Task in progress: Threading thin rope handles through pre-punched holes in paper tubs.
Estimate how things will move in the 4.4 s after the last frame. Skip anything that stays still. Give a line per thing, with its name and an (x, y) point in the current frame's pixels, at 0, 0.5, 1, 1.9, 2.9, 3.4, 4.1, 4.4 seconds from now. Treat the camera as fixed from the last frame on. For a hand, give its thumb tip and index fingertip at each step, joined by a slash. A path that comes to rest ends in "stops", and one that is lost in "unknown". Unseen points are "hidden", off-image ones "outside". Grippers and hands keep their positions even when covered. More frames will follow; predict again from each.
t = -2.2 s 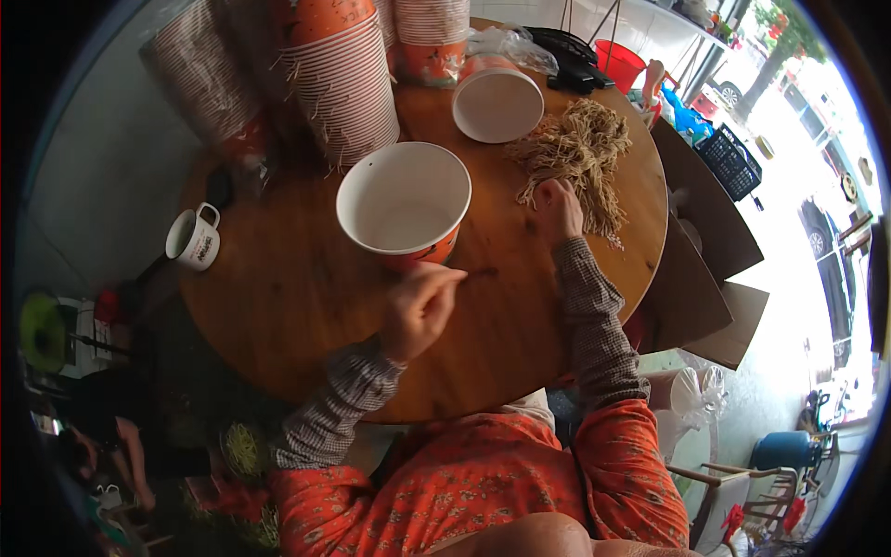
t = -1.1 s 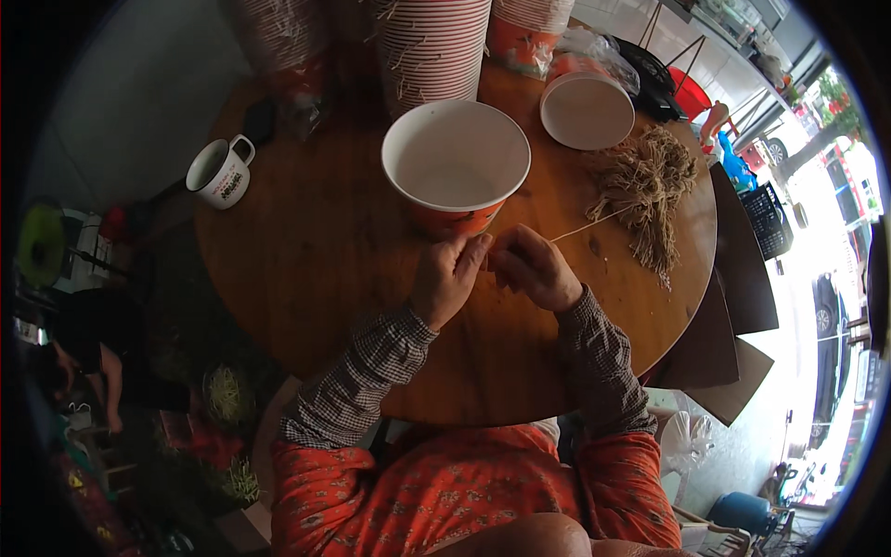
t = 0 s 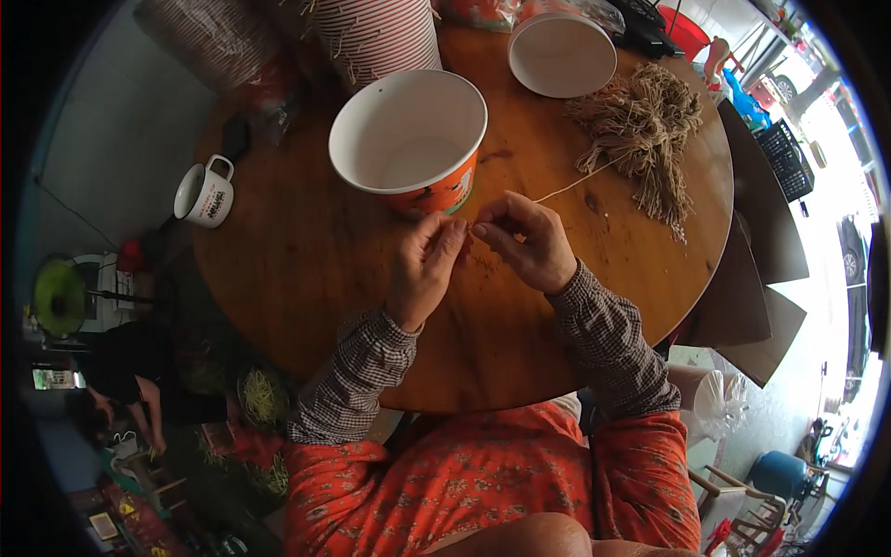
orange paper tub with white inside: (411, 141) (411, 141) (411, 141) (411, 141) (431, 167) (428, 165) (442, 156) (439, 172)
thin tan rope strand: (546, 196) (541, 201) (544, 201) (547, 214) (597, 227) (599, 223) (571, 223) (566, 219)
left hand: (462, 223)/(468, 241) (456, 224)/(450, 228) (452, 219)/(449, 216) (434, 223)/(430, 213) (446, 215)/(452, 186) (443, 218)/(445, 204) (457, 203)/(451, 199) (458, 244)/(465, 232)
right hand: (479, 232)/(483, 225) (480, 236)/(483, 223) (476, 231)/(481, 220) (458, 238)/(461, 232) (533, 211)/(520, 214) (531, 196)/(522, 203) (489, 207)/(483, 210) (489, 197)/(482, 200)

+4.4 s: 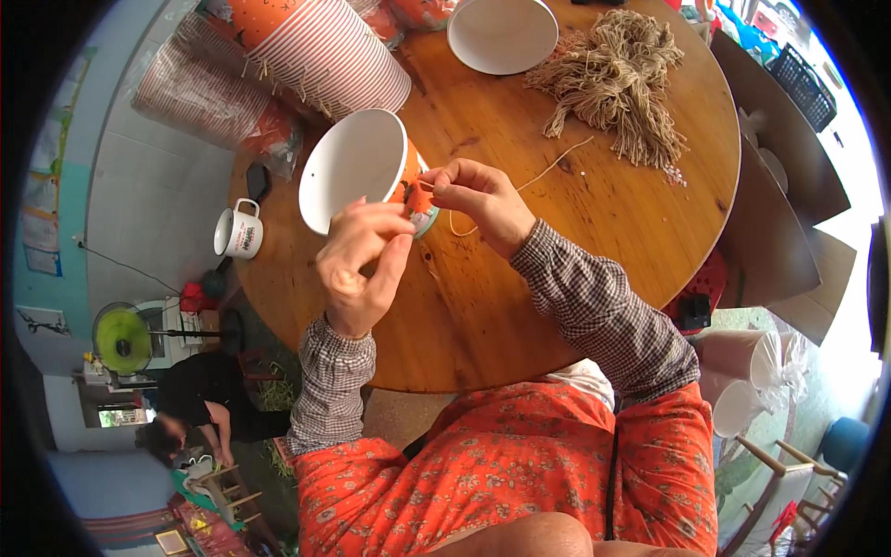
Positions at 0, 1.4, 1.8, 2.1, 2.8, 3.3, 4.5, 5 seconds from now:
orange paper tub with white inside: (366, 177) (379, 182) (385, 178) (379, 194) (377, 199) (388, 195) (400, 191) (399, 188)
thin tan rope strand: (522, 187) (521, 188) (524, 186) (519, 189) (517, 191) (539, 180) (528, 171) (484, 154)
left hand: (400, 232)/(401, 220) (411, 211)/(407, 179) (406, 197)/(411, 179) (413, 191)/(422, 187) (385, 181)/(388, 182) (430, 156)/(427, 146) (459, 162)/(459, 165) (464, 164)/(462, 168)
right hand: (437, 185)/(435, 189) (434, 198)/(440, 192) (435, 190)/(441, 189) (432, 194)/(438, 192) (425, 201)/(430, 199) (436, 175)/(437, 160) (485, 167)/(481, 156) (492, 158)/(489, 145)

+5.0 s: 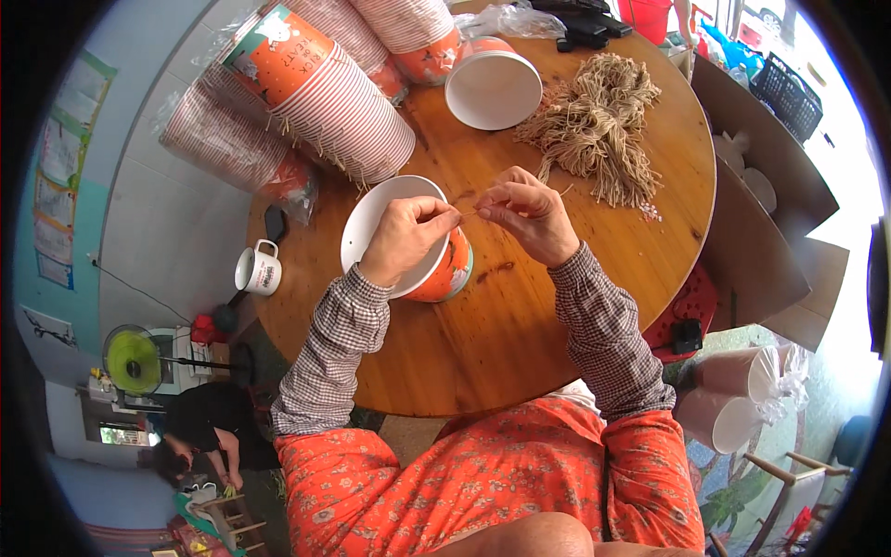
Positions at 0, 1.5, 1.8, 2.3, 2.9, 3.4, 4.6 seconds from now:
left hand: (460, 218)/(459, 220) (466, 215)/(476, 214) (460, 212)/(469, 213) (457, 209)/(464, 209) (454, 204)/(449, 198) (458, 217)/(459, 212) (462, 227)/(464, 226)
right hand: (482, 212)/(480, 201) (473, 210)/(470, 199) (475, 210)/(470, 205) (474, 214)/(476, 208) (471, 221)/(471, 218) (474, 223)/(472, 217) (488, 214)/(487, 208)

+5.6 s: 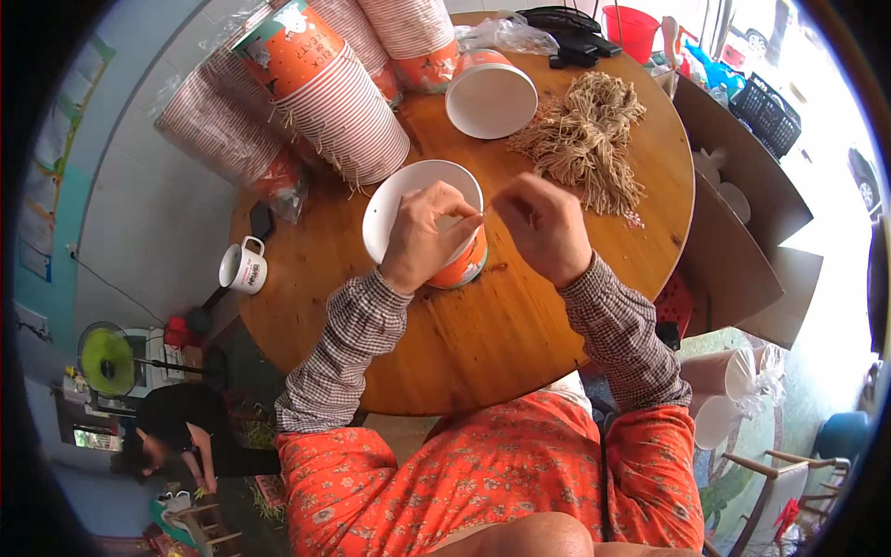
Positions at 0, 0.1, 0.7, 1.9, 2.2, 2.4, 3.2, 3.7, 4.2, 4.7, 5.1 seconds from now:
orange paper tub with white inside: (425, 223) (432, 223) (460, 230) (464, 231) (460, 232) (460, 232) (459, 233) (461, 235) (420, 249) stops
thin tan rope strand: (487, 210) (492, 202) (509, 235) (518, 201) (522, 194) (527, 188) (527, 198) (538, 221) (551, 188) (536, 245) (469, 249)
left hand: (476, 219)/(466, 218) (475, 223)/(466, 226) (507, 215)/(508, 209) (516, 231)/(514, 228) (513, 234)/(510, 227) (512, 234)/(511, 228) (502, 227)/(504, 224) (508, 250)/(504, 246) (491, 281)/(485, 281) (364, 252)/(369, 245) (452, 320)/(473, 301)
right hand: (501, 205)/(506, 202) (505, 190)/(516, 190) (503, 209)/(513, 205) (530, 187)/(537, 174) (538, 179)/(545, 167) (548, 170)/(551, 165) (561, 173)/(561, 161) (541, 178)/(549, 165) (595, 108)/(605, 100) (589, 239)/(597, 242) (505, 252)/(495, 263)

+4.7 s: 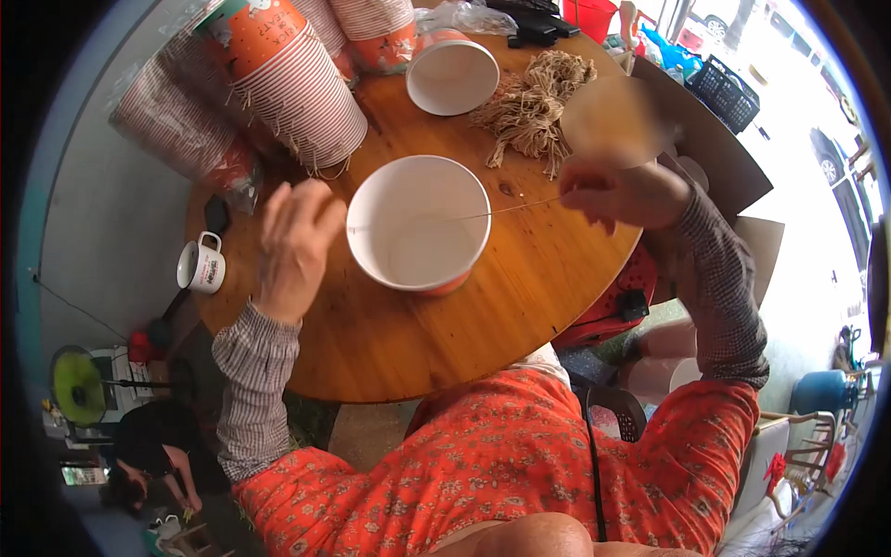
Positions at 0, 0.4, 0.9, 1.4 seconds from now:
thin tan rope strand: (512, 209) (445, 215) (455, 224) (450, 227)
left hand: (334, 227)/(339, 218) (432, 290)/(451, 270) (456, 321)/(458, 316) (417, 307)/(438, 318)
right hand: (566, 200)/(573, 203) (483, 215)/(474, 228) (476, 315)/(466, 298) (472, 318)/(475, 313)

